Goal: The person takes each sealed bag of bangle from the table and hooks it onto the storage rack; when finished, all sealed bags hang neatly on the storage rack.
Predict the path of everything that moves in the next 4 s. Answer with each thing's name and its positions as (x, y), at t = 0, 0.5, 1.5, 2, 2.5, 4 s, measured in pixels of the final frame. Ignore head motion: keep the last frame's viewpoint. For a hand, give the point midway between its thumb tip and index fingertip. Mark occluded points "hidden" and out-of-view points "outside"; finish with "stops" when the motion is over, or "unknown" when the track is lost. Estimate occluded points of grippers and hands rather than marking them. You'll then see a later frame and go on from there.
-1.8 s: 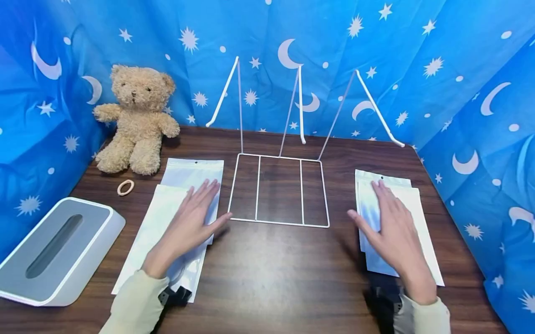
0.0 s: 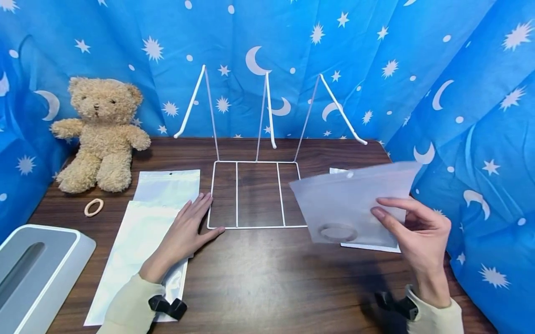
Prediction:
sealed bag with brown bangle: (355, 206) (356, 187) (328, 152) (321, 128) (318, 123) (322, 117)
sealed bag with reddish-brown bangle: (368, 245) (368, 245) (368, 245) (368, 245) (368, 245) (365, 208)
right hand: (383, 205) (384, 189) (351, 145) (336, 126) (334, 125) (379, 192)

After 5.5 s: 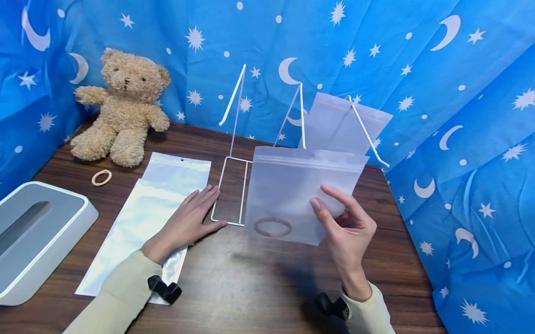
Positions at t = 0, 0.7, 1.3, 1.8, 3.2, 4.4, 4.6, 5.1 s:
sealed bag with reddish-brown bangle: (301, 195) (292, 184) (287, 141) (289, 133) (292, 126) stops
right hand: (325, 195) (314, 180) (307, 138) (305, 129) (311, 215) (302, 215) unknown

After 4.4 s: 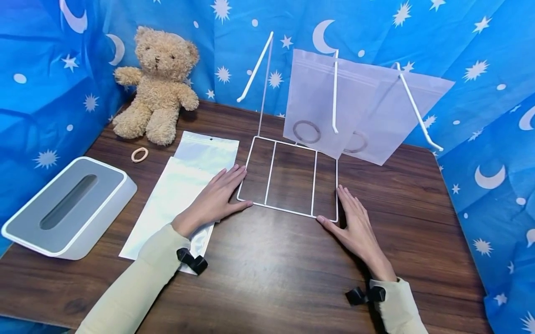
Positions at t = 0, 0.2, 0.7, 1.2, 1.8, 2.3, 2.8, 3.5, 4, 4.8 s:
sealed bag with gray-brown bangle: (171, 211) (171, 211) (171, 211) (178, 216) (180, 216) (200, 205) (217, 162) (233, 152) (253, 114) (258, 90)

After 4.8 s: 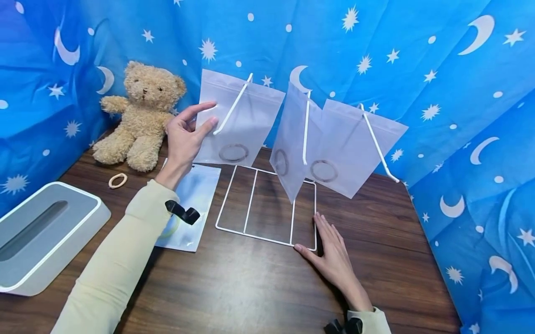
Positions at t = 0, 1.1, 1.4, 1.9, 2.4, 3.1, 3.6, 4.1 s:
sealed bag with yellow bangle: (189, 206) (189, 206) (169, 204) (174, 203) hidden (288, 214) (302, 205) (306, 184)
left hand: (219, 112) (165, 189) (167, 189) (172, 187) (187, 193) (256, 206) (268, 201) (276, 173)

